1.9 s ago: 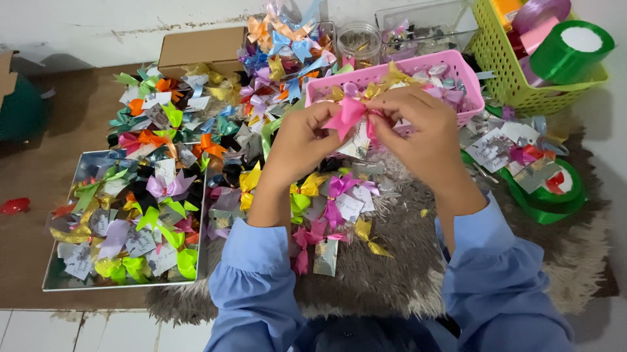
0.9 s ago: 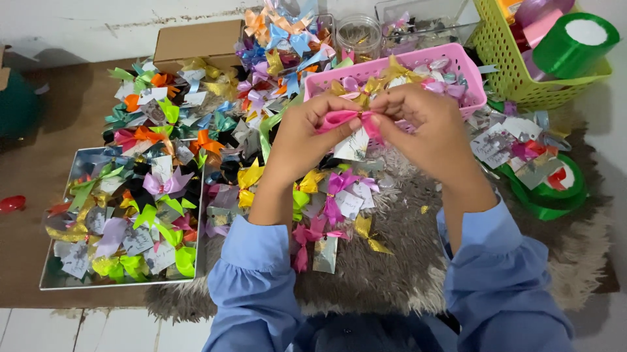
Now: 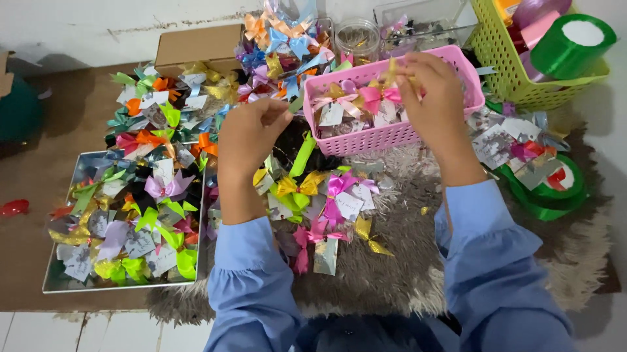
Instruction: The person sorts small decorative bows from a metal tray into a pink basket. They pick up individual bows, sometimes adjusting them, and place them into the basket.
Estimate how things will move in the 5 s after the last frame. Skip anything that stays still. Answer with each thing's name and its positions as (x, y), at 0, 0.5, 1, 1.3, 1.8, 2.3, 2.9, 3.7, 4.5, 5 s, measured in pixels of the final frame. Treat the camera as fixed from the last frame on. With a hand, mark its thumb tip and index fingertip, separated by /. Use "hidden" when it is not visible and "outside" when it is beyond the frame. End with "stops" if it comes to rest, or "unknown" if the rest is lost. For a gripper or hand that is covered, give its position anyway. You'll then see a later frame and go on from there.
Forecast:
left hand: (288, 116)/(287, 109) (304, 151)/(300, 147) (328, 165)/(321, 154) (328, 162)/(324, 157) (287, 112)/(291, 113) (287, 113)/(290, 117) (292, 116)/(294, 122) (291, 115)/(295, 119) (295, 119)/(298, 122) (298, 119)/(300, 123)
right hand: (401, 80)/(398, 69) (369, 112)/(365, 117) (331, 173)/(329, 162) (332, 170)/(330, 164) (349, 148)/(347, 145) (344, 156)/(339, 154) (343, 157)/(337, 157) (344, 160)/(340, 162) stops

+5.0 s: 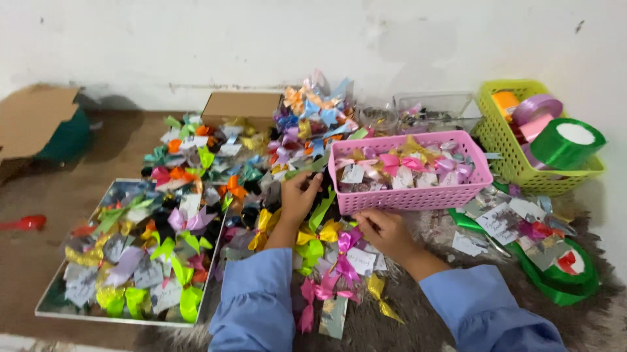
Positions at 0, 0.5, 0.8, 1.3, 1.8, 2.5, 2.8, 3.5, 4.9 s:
black ribbon bow: hidden (309, 117) (351, 118) (400, 125) (529, 121) (482, 127) (459, 131) stops
orange ribbon bow with tag: hidden hidden hidden hidden hidden hidden hidden (307, 92) (332, 164)
gold glitter bow with tag: hidden hidden hidden hidden hidden hidden hidden (321, 110) (398, 141)
light blue ribbon bow: hidden hidden hidden hidden hidden hidden hidden (300, 114) (328, 187)
left hand: (320, 175)/(321, 179) (298, 122)/(303, 126) (341, 112)/(342, 116) (367, 132)/(367, 127) (371, 190)/(383, 190) (297, 158)/(298, 151) (304, 149)/(293, 142) (312, 119)/(304, 114) (339, 178)/(338, 165)
right hand: (357, 219)/(355, 220) (367, 195)/(366, 196) (395, 121)/(393, 115) (400, 130)/(401, 121) (540, 135)/(545, 130) (372, 180)/(391, 195) (394, 167)/(391, 171) (414, 150)/(411, 144) (413, 154)/(415, 129)

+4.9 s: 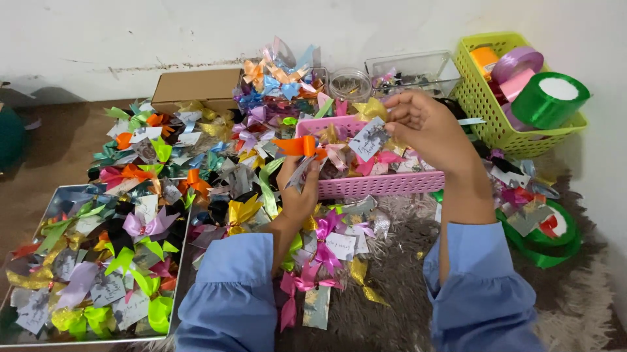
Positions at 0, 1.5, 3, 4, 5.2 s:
orange ribbon bow with tag: (302, 149) (233, 208) stops
gold glitter bow with tag: (371, 117) hidden (335, 141) stops
light blue ribbon bow: (300, 174) (320, 122) hidden hidden hidden
silver ribbon bow with tag: hidden (316, 153) (276, 124) (349, 120) (343, 138)
left hand: (312, 163)/(309, 148) (324, 153)/(318, 142) (263, 129)/(264, 118) (343, 131)/(339, 106) (339, 142)/(337, 122)
right hand: (389, 130)/(389, 102) (326, 146)/(333, 135) (423, 95)/(422, 88) (346, 136)/(359, 112) (350, 137)/(345, 119)

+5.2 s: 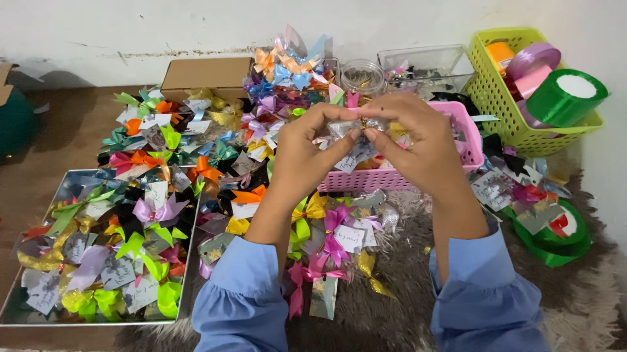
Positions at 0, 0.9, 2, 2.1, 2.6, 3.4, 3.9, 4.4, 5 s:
silver ribbon bow with tag: (359, 131) (359, 129) (361, 130) (361, 130) (360, 133) (372, 124) hidden hidden hidden
lavender ribbon bow with tag: hidden hidden hidden hidden hidden hidden hidden (270, 124) (364, 108)
left hand: (354, 135)/(354, 115) (357, 130)/(356, 113) (361, 131)/(364, 124) (360, 130)/(365, 126) (364, 133)/(364, 122) (365, 138)/(354, 93) (261, 135)/(259, 132) (263, 143)/(271, 133) (360, 134)/(368, 135)
right hand: (366, 130)/(362, 112) (369, 132)/(369, 108) (371, 135)/(368, 115) (368, 135)/(367, 117) (370, 139)/(371, 122) (386, 118)/(385, 110) (426, 117)/(428, 102) (404, 138)/(406, 137) (368, 119)/(373, 110)

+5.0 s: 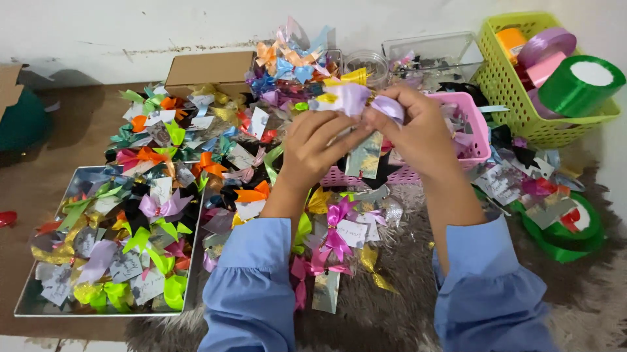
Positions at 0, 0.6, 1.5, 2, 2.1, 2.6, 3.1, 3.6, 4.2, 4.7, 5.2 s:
lavender ribbon bow with tag: (362, 101) (401, 81) hidden hidden hidden hidden hidden (388, 120) stops
yellow ribbon bow with tag: (345, 82) (341, 91) (374, 92) (360, 134) (366, 133) (377, 111) (341, 133) (338, 145) stops
black ribbon bow with tag: (376, 170) (367, 220) stops
red-orange ribbon bow with tag: (255, 127) (255, 127) (255, 127) (255, 127) (255, 127) (255, 127) (255, 127) (254, 126) (246, 115) (307, 85) (371, 96)
left hand: (359, 128)/(366, 128) (341, 117)/(336, 107) (359, 113)/(346, 88) (349, 122)/(353, 94) (357, 130)/(359, 100) (366, 130)/(362, 105) (304, 93)/(296, 73) (244, 119)/(243, 111) (253, 122)/(253, 114) (309, 117)/(301, 77) (346, 123)/(339, 83)
right hand: (367, 111)/(373, 103) (400, 95)/(406, 74) (365, 120)/(370, 106) (368, 131)/(373, 113) (361, 161)/(368, 122) (378, 120)/(378, 89) (357, 128)/(367, 78) (320, 179)/(337, 171) (332, 180)/(339, 173) (335, 133)/(332, 117) (386, 105)/(385, 91)

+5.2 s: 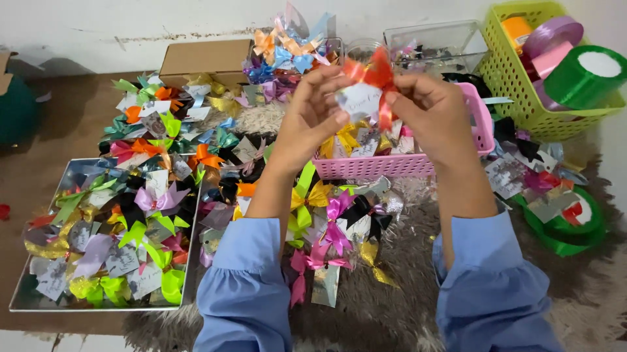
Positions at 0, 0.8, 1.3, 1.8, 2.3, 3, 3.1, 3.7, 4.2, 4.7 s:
red-orange ribbon bow with tag: (374, 86) (488, 70) (527, 148) stops
lilac-pink ribbon bow with tag: hidden hidden hidden (266, 84) (258, 75) (379, 97) (391, 104) (448, 103) (443, 110) (443, 110)
left hand: (347, 114)/(340, 72) (343, 111)/(343, 89) (268, 107)/(258, 87) (272, 91)/(244, 79) (261, 75)/(252, 76) (361, 105)/(373, 124) (374, 118)/(379, 131) (276, 84)/(278, 77) (267, 106)/(270, 103) (287, 118)/(289, 112)
right hand: (388, 96)/(388, 81) (516, 68)/(503, 54) unknown

